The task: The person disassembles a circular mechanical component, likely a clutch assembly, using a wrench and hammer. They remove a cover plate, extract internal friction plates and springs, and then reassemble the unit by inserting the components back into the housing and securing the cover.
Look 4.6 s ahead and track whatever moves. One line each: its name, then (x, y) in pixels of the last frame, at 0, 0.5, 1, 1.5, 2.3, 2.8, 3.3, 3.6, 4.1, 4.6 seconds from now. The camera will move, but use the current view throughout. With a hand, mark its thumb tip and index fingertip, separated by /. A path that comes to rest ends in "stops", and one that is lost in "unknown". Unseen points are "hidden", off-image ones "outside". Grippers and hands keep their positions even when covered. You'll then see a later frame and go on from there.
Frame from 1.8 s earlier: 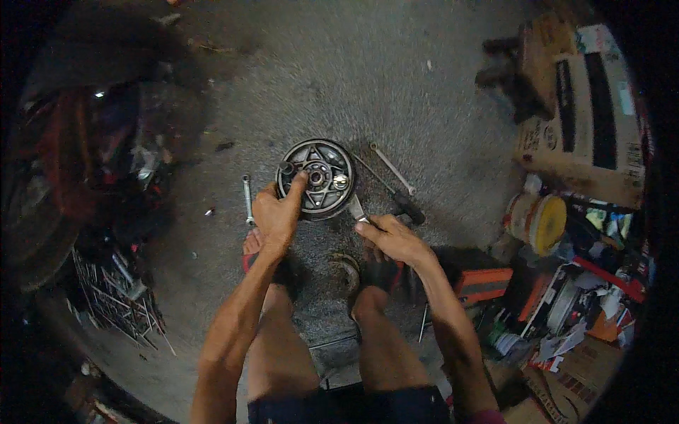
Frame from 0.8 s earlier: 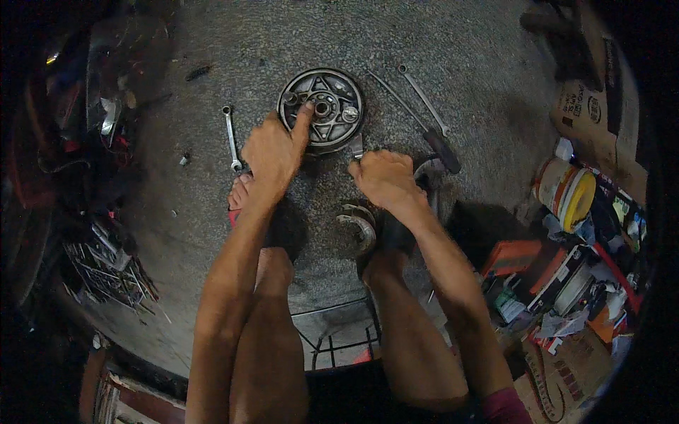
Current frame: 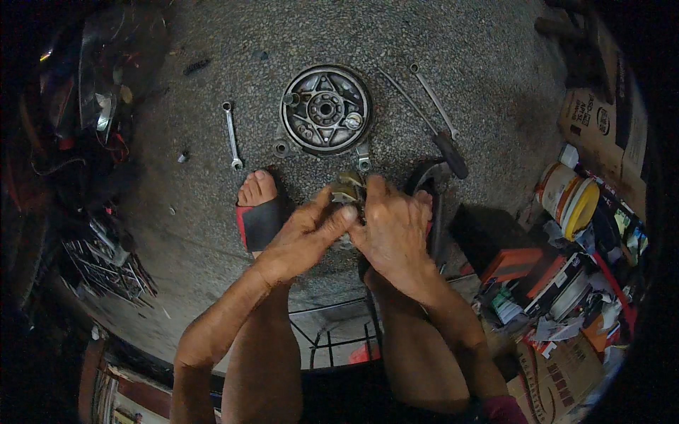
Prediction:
pair of curved brake shoes with springs: (349, 194) (333, 183) (325, 181) (327, 167) (307, 144) (300, 142) (304, 137) (309, 135) stops
left hand: (352, 212)/(347, 193) (277, 172)/(303, 159) (289, 172)/(304, 154) (286, 182)/(302, 145) (281, 150)/(278, 137) (275, 151)/(278, 144) (283, 143)/(284, 138) (290, 146)/(287, 132) (287, 146)/(286, 135) (289, 150)/(290, 139)
right hand: (350, 218)/(370, 192) (343, 224)/(359, 176) (327, 215)/(344, 184) (346, 208)/(363, 175) (323, 181)/(312, 148) (311, 178)/(300, 148) (316, 169)/(305, 137) (322, 167)/(313, 135) (352, 171)/(376, 128) (347, 158)/(360, 118)

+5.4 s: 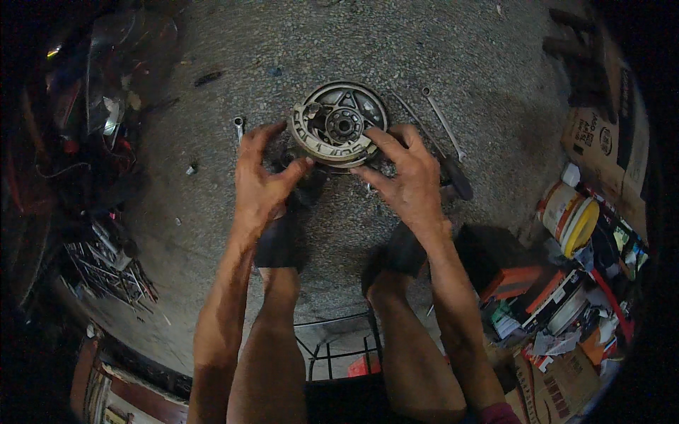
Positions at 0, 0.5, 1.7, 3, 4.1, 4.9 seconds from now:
round metal drum brake backing plate with lever: (344, 123) (347, 124) (345, 169) (358, 173) (349, 174) (344, 175)
pair of curved brake shoes with springs: (330, 143) (336, 144) (340, 188) (357, 184) (346, 175) (342, 163)
left hand: (303, 162)/(283, 128) (318, 153)/(311, 128) (341, 213)/(319, 194) (356, 211)/(347, 156) (341, 202)/(311, 154) (336, 193)/(305, 143)
right hand: (362, 173)/(371, 132) (377, 169)/(381, 127) (329, 200)/(349, 166) (356, 193)/(369, 160) (336, 182)/(348, 159) (325, 154)/(348, 142)

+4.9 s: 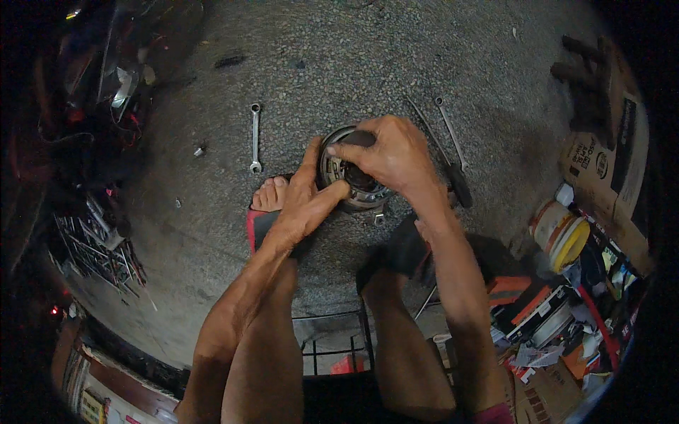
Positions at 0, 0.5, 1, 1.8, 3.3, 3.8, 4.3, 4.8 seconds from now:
round metal drum brake backing plate with lever: (354, 172) (341, 203) (348, 202) (343, 202) (337, 196) (337, 196) (337, 193) (334, 202)
pair of curved brake shoes with springs: (352, 160) (333, 187) (340, 186) (341, 192) (337, 189) (335, 189) (334, 182) (326, 188)
left hand: (345, 188)/(316, 137) (325, 188)/(311, 172) (329, 198)/(303, 172) (328, 216)/(301, 165) (317, 210)/(298, 160) (318, 209)/(299, 160) (321, 204)/(299, 160) (319, 205)/(300, 170)
right hand: (338, 149)/(360, 141) (313, 169)/(332, 160) (313, 170)/(338, 155) (328, 175)/(349, 162) (323, 152)/(349, 149) (322, 160)/(359, 160) (314, 168)/(355, 162) (305, 170)/(344, 166)

